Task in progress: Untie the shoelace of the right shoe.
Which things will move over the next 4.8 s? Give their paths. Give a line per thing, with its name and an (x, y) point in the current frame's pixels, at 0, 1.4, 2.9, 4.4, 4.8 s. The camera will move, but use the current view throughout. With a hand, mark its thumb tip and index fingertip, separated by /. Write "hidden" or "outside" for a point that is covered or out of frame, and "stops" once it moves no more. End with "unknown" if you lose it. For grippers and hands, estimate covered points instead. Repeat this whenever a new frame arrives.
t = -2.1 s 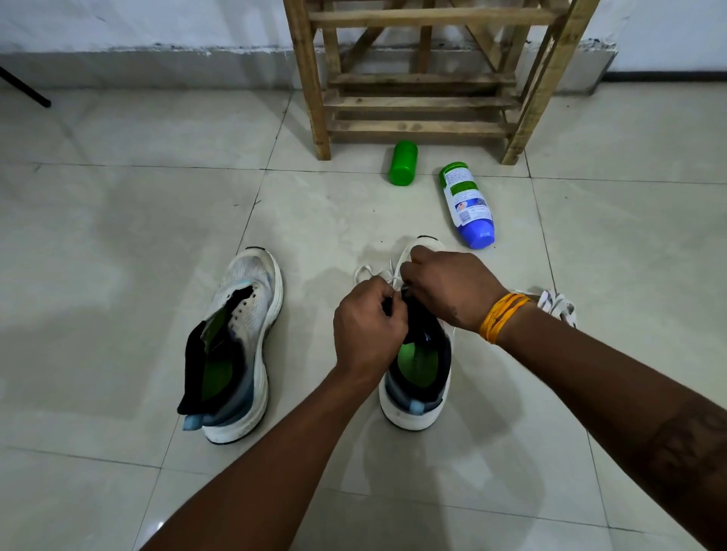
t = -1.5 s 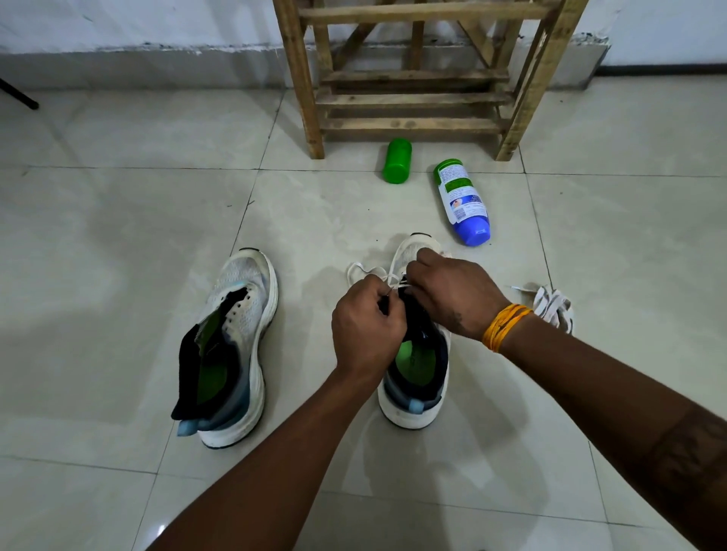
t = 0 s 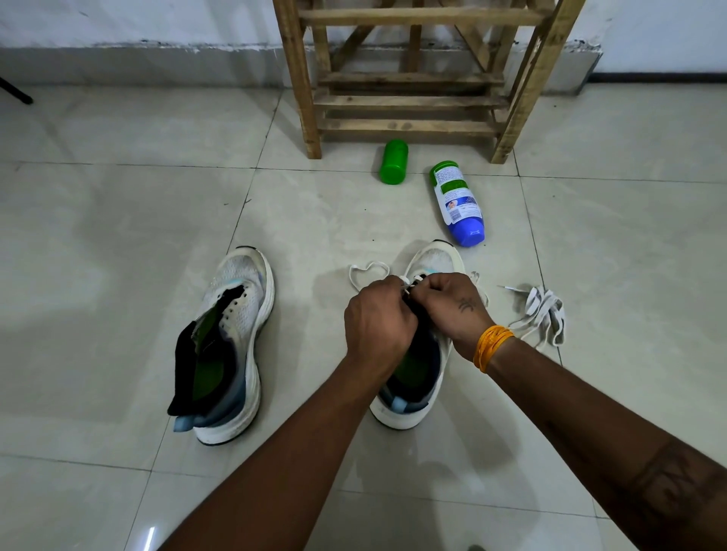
white shoelace: (398, 279) (438, 291) (421, 294) (376, 283) (387, 284)
left hand: (397, 298)/(397, 304) (401, 282)/(416, 269) (410, 294)/(417, 290) (389, 306)/(374, 319) (377, 308)/(371, 319)
right hand: (408, 295)/(415, 308) (437, 317)/(440, 323) (439, 320)/(439, 324) (412, 295)/(410, 286) (446, 272)/(448, 267)

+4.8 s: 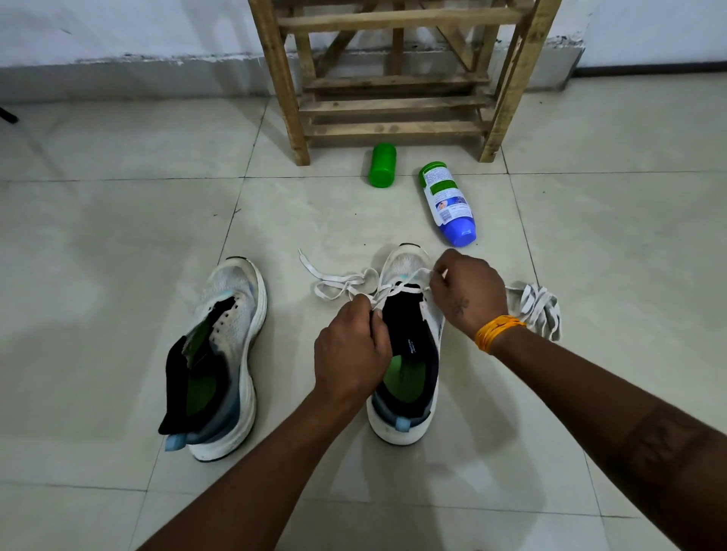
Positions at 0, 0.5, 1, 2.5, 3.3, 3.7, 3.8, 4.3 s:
white sneaker with green insole: (407, 343) (409, 345) (411, 343) (413, 343) (415, 344) (421, 342) stops
white shoelace: (379, 289) (389, 291) (392, 288) (400, 284) (366, 288) (385, 281) (388, 283) (382, 285)
left hand: (369, 314)/(363, 326) (373, 315)/(367, 328) (373, 314)/(367, 329) (373, 315)/(368, 330) (381, 314)/(375, 328) stops
right hand: (438, 274)/(440, 269) (453, 252)/(460, 238) (452, 241)/(461, 239) (470, 251)/(474, 255) (399, 289)/(411, 285) (443, 263)/(454, 267) (444, 269)/(452, 263) (435, 289)/(428, 279)

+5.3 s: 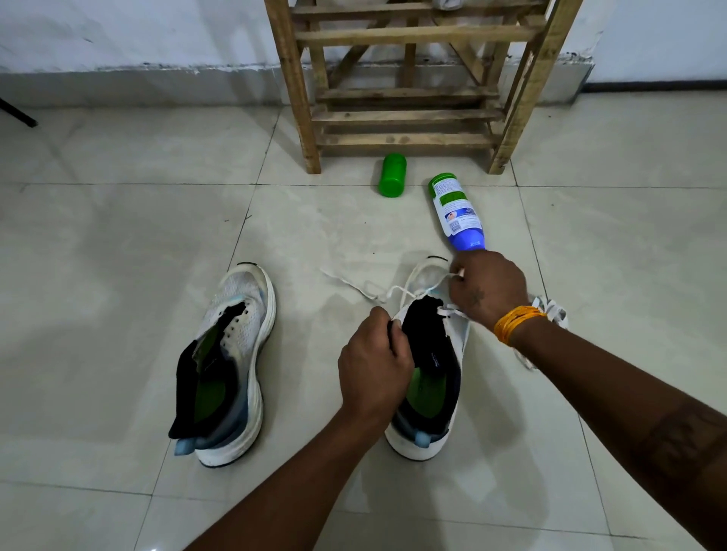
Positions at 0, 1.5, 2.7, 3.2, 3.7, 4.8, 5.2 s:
white sneaker with green insole: (429, 357) (429, 360) (417, 349) stops
white shoelace: (409, 294) (399, 301) (420, 300) (482, 272) (437, 287) (450, 292) (454, 299)
left hand: (393, 324)/(387, 338) (394, 328)/(391, 335) (385, 323)/(382, 313) (377, 328)/(380, 320) stops
right hand: (452, 283)/(448, 268) (417, 302)/(426, 292) (428, 295)/(430, 295) (424, 296)/(431, 297) (440, 292)/(435, 281) (457, 284)/(448, 261) (453, 276)/(457, 280)

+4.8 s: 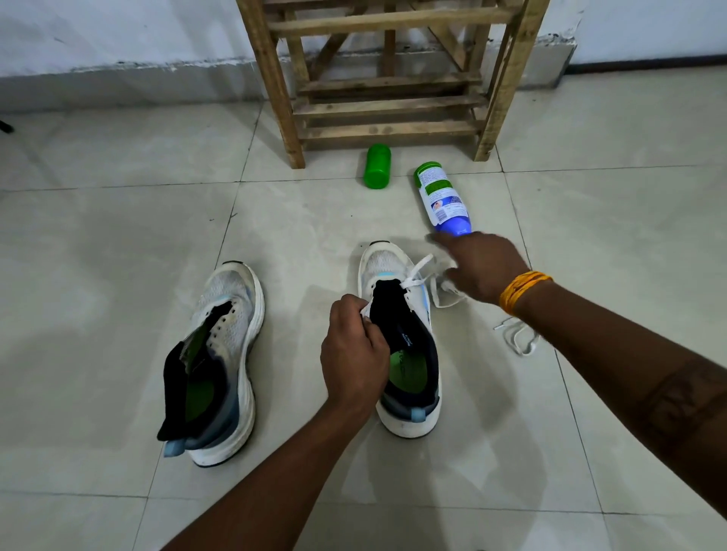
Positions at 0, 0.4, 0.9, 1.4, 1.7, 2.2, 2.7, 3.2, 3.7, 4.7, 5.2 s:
white sneaker with green insole: (401, 339) (404, 338) (403, 338) (402, 339) (401, 338) (402, 336) (400, 334) (400, 335) (396, 336) (375, 335) (377, 333)
white shoelace: (436, 282) (440, 289) (432, 289) (418, 277) (454, 266) (440, 263) (466, 258) (469, 260) stops
left hand: (361, 324)/(365, 311) (360, 322)/(363, 309) (364, 323)/(368, 307) (363, 323)/(366, 308) (361, 321)/(365, 306) (362, 318)/(366, 306) (366, 314)/(367, 301) (365, 314)/(366, 302) (365, 316)/(364, 305) (385, 281)/(390, 280) (384, 288)/(395, 292)
right hand: (443, 273)/(434, 251) (439, 266)/(443, 269) (425, 277)/(420, 271) (436, 278)/(428, 264) (487, 257)/(486, 247) (450, 268)/(454, 268) (425, 284)/(416, 270) (415, 278)/(410, 278) (409, 280)/(409, 279) (410, 271)/(414, 280) (410, 276)/(407, 281)

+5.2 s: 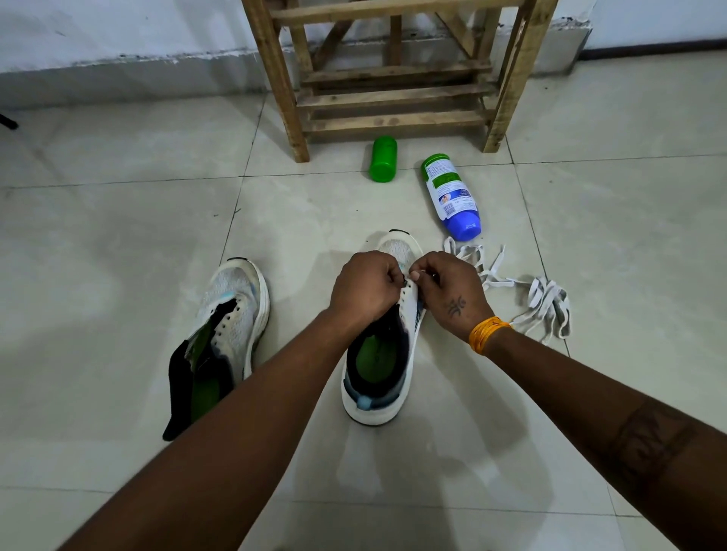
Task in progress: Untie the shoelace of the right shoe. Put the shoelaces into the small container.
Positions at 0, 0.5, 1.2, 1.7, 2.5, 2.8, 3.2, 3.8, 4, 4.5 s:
white sneaker with green insole: (384, 332) (380, 332) (383, 335) (405, 330) stops
white shoelace: (479, 260) (476, 260) (471, 260) (470, 262) (513, 273) (549, 307) (553, 297) (557, 309) stops
white shoelace: (546, 307) (546, 307) (546, 307) (546, 307) (546, 307) (563, 326) (565, 314) stops
left hand: (391, 285)/(403, 289) (395, 288)/(404, 289) (397, 286)/(393, 287) (446, 273)/(447, 260) (498, 267)/(502, 274) (544, 277)/(551, 302) (535, 306)/(527, 296) (503, 138)/(508, 140) (469, 36)/(474, 41) outside
right hand: (417, 273)/(415, 278) (415, 273)/(412, 278) (426, 266)/(421, 272) (463, 285)/(484, 267) (522, 271)/(528, 267) (563, 312)/(568, 313) (567, 314)/(584, 313) (545, 173)/(546, 177) (500, 72)/(504, 72) outside

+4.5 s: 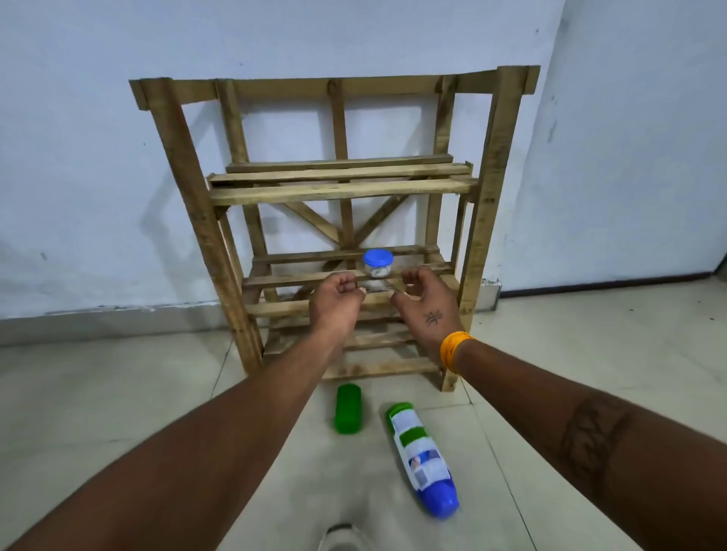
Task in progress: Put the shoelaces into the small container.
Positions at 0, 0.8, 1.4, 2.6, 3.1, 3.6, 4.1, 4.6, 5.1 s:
small clear plastic container: (378, 269) (385, 263) (444, 423) outside outside outside outside outside outside
round blue lid: (378, 258) (386, 252) (451, 409) outside outside outside outside outside hidden
left hand: (361, 294)/(359, 278) (369, 264)/(379, 252) (428, 413)/(449, 414) outside outside outside outside outside outside
right hand: (391, 293)/(400, 276) (382, 268)/(387, 247) (448, 432)/(453, 405) outside outside outside outside outside outside

